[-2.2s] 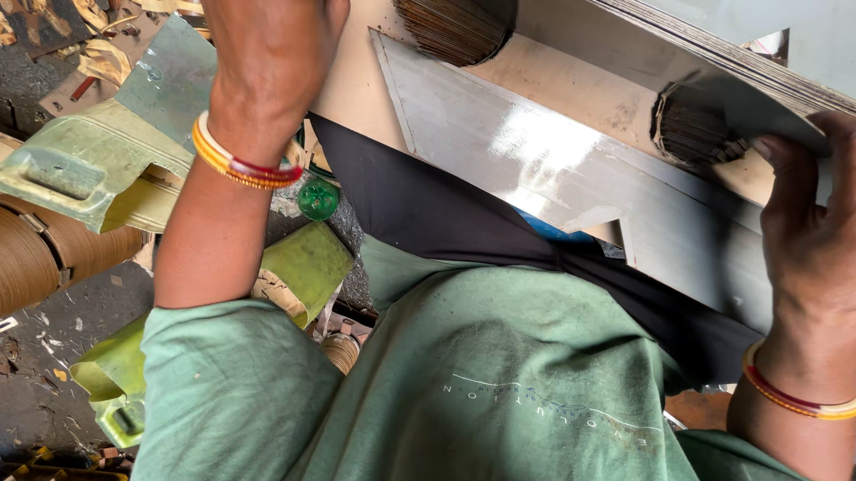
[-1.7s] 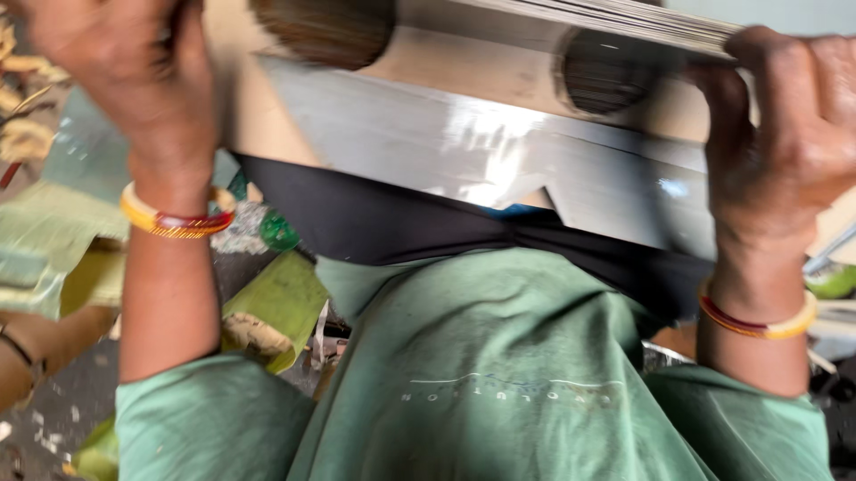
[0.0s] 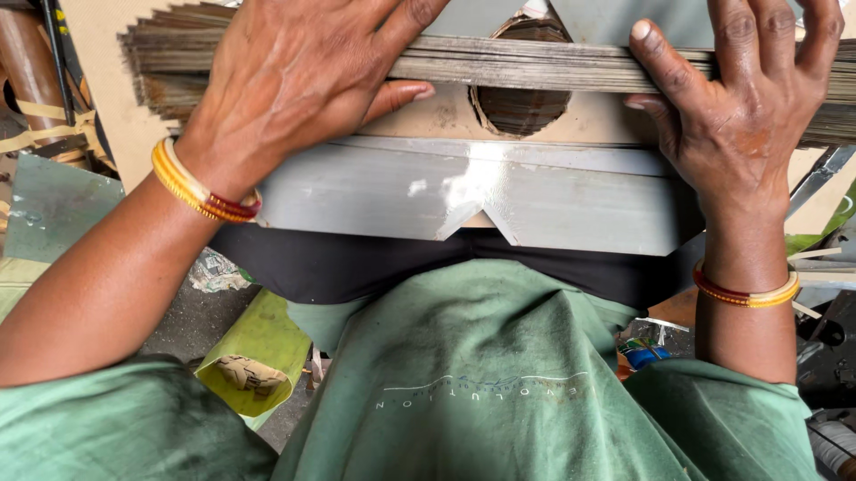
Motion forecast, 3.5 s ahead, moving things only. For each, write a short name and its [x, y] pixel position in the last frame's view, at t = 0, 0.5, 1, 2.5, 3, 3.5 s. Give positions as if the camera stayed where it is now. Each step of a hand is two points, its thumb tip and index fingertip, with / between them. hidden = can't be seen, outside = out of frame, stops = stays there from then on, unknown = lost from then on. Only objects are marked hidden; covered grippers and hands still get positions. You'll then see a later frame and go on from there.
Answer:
stack of notched grey metal sheets: [582, 16] hidden hidden hidden outside [576, 63]
right hand: [645, 108]/[649, 36] [627, 137]/[663, 67] [503, 225]/[531, 163] unknown

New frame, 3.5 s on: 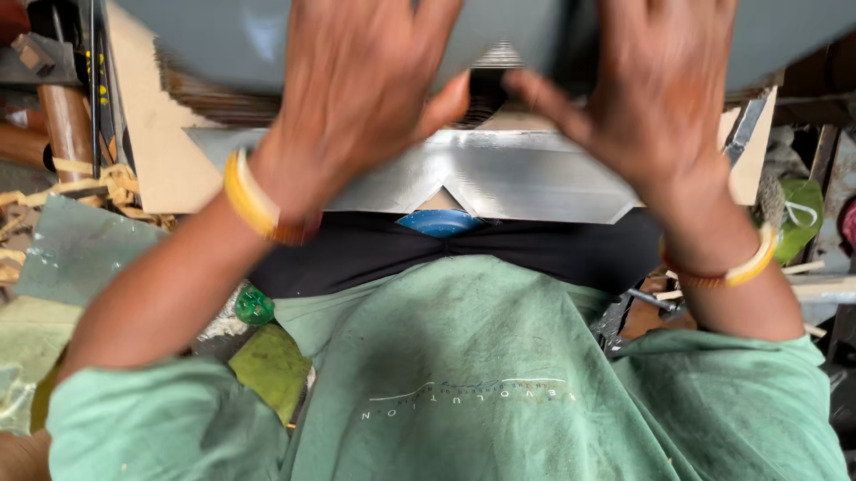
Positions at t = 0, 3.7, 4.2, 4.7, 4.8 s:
stack of notched grey metal sheets: [502, 19] [455, 168] stops
thin grey metal sheet: hidden [489, 60] [477, 70] [470, 64] [471, 67]
left hand: [451, 77]/[430, 13] [442, 59]/[469, 43] unknown
right hand: [527, 84]/outside [793, 78]/[768, 49] [679, 88]/[710, 3] [595, 81]/[534, 57] [585, 83]/[526, 63]

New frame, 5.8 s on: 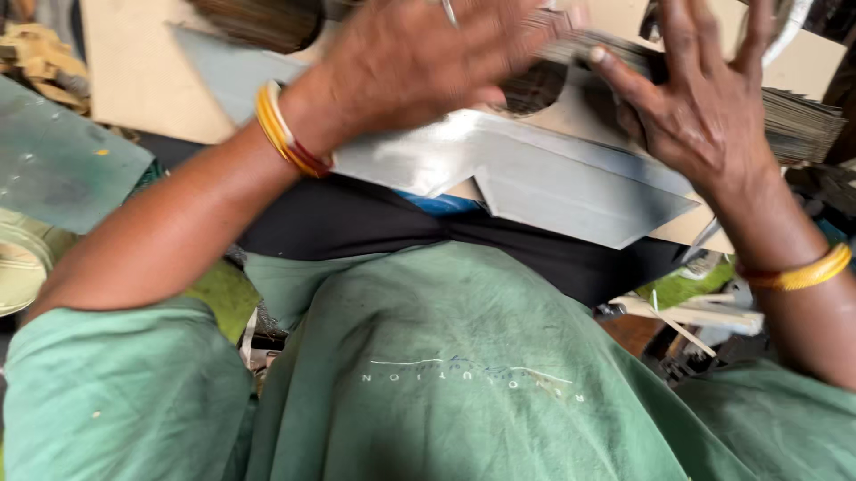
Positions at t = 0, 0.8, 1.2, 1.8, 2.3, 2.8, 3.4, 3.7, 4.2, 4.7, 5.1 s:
stack of notched grey metal sheets: [479, 150] [484, 148] [484, 147] [482, 152] [483, 153] [483, 156] [488, 168] [488, 169] [490, 169] [493, 170] [498, 171]
left hand: [489, 98]/[550, 14] [446, 188]/[456, 118] [447, 188]/[459, 121] [451, 181]/[446, 113] [447, 181]/[441, 119] [453, 186]/[444, 123] [449, 200]/[457, 132] [451, 201]/[457, 134] [459, 203]/[462, 131] [463, 209]/[451, 143] [466, 214]/[461, 141]
right hand: [617, 99]/[585, 50] [486, 203]/[525, 147] [483, 202]/[524, 147] [487, 200]/[522, 141] [485, 202]/[526, 140] [479, 209]/[526, 143] [486, 219]/[529, 162] [488, 221]/[527, 165] [497, 218]/[532, 159] [494, 227]/[531, 163] [479, 220]/[535, 145]

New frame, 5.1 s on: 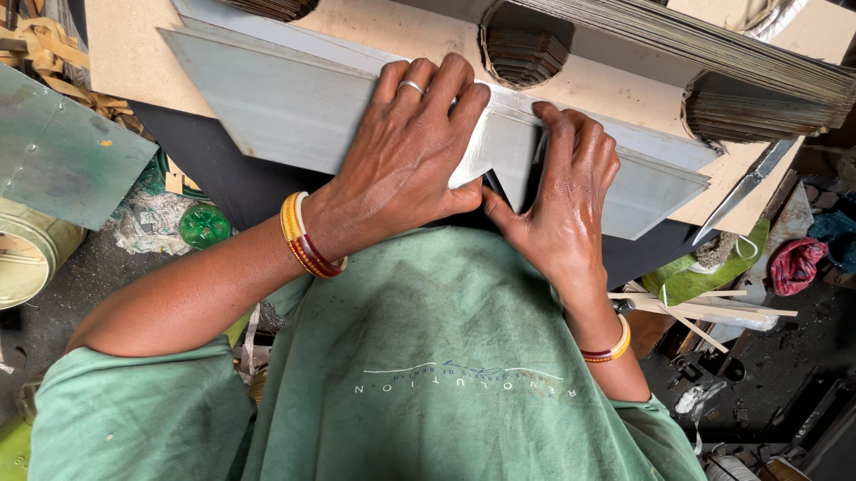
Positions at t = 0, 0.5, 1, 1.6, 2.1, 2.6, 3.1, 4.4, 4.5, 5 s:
stack of notched grey metal sheets: [506, 134] [477, 136] stops
thin grey metal sheet: [503, 142] [501, 146] [474, 158] [460, 27] [473, 5] [480, 15] [517, 27] [515, 53] [518, 52] [518, 72]
left hand: [472, 185]/[466, 105] [459, 189]/[472, 105] [427, 162]/[442, 132] unknown
right hand: [485, 194]/[544, 110] [489, 194]/[559, 130] [576, 198]/[603, 195] [640, 131]/[645, 123] [614, 108]/[631, 93] [628, 96]/[657, 87] [620, 87]/[650, 81] [648, 119]/[640, 56] [649, 119]/[642, 59] [658, 102]/[639, 69]

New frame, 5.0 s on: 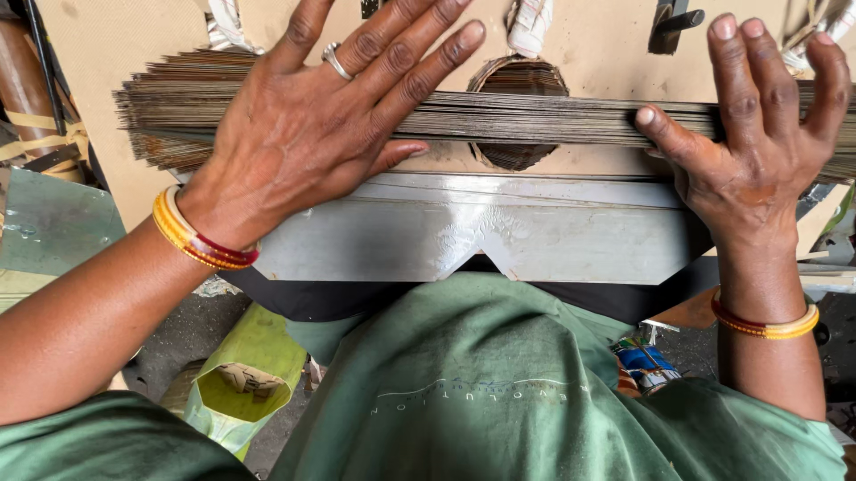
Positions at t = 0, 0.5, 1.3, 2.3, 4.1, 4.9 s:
stack of notched grey metal sheets: [481, 223] [481, 223] [481, 223] [495, 211] [488, 197] [488, 197]
thin grey metal sheet: hidden hidden hidden [495, 201] [560, 184] [488, 199]
left hand: [417, 136]/[456, 33] [448, 211]/[476, 155] [454, 244]/[454, 181] [466, 247]/[453, 178] [504, 187]/[526, 166] [464, 237]/[447, 209]
right hand: [666, 125]/[638, 104] [628, 166]/[656, 111] [500, 247]/[521, 179] [504, 252]/[531, 187] outside [712, 171]/[765, 151]

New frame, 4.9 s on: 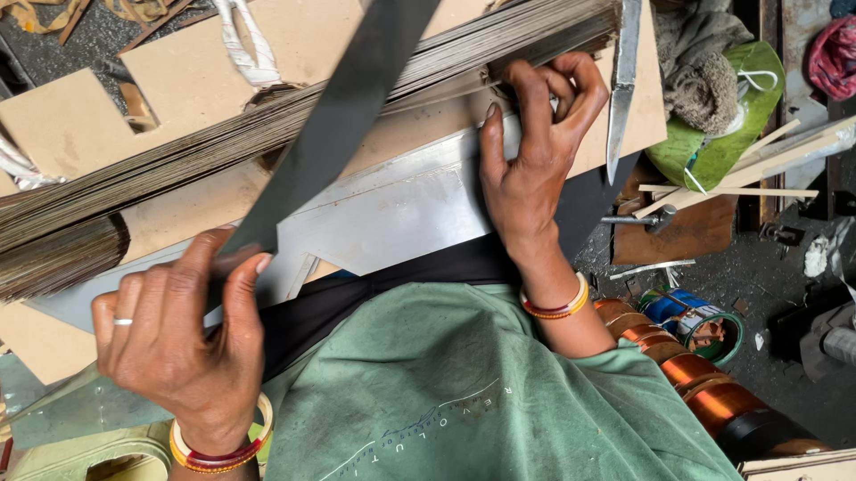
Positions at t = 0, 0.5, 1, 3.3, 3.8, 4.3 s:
thin grey metal sheet: [267, 220] [313, 219] [334, 160] [292, 111] [308, 126] hidden
left hand: [261, 261]/[223, 244] [305, 228]/[281, 210] [284, 179]/[308, 131] [280, 146]/[204, 72] [264, 159]/[176, 78] [293, 195]/[224, 119]
right hand: [499, 108]/[516, 72] [535, 115]/[554, 59] outside/[681, 7] [450, 78]/[377, 77] [439, 82]/[376, 96] [435, 88]/[360, 83]

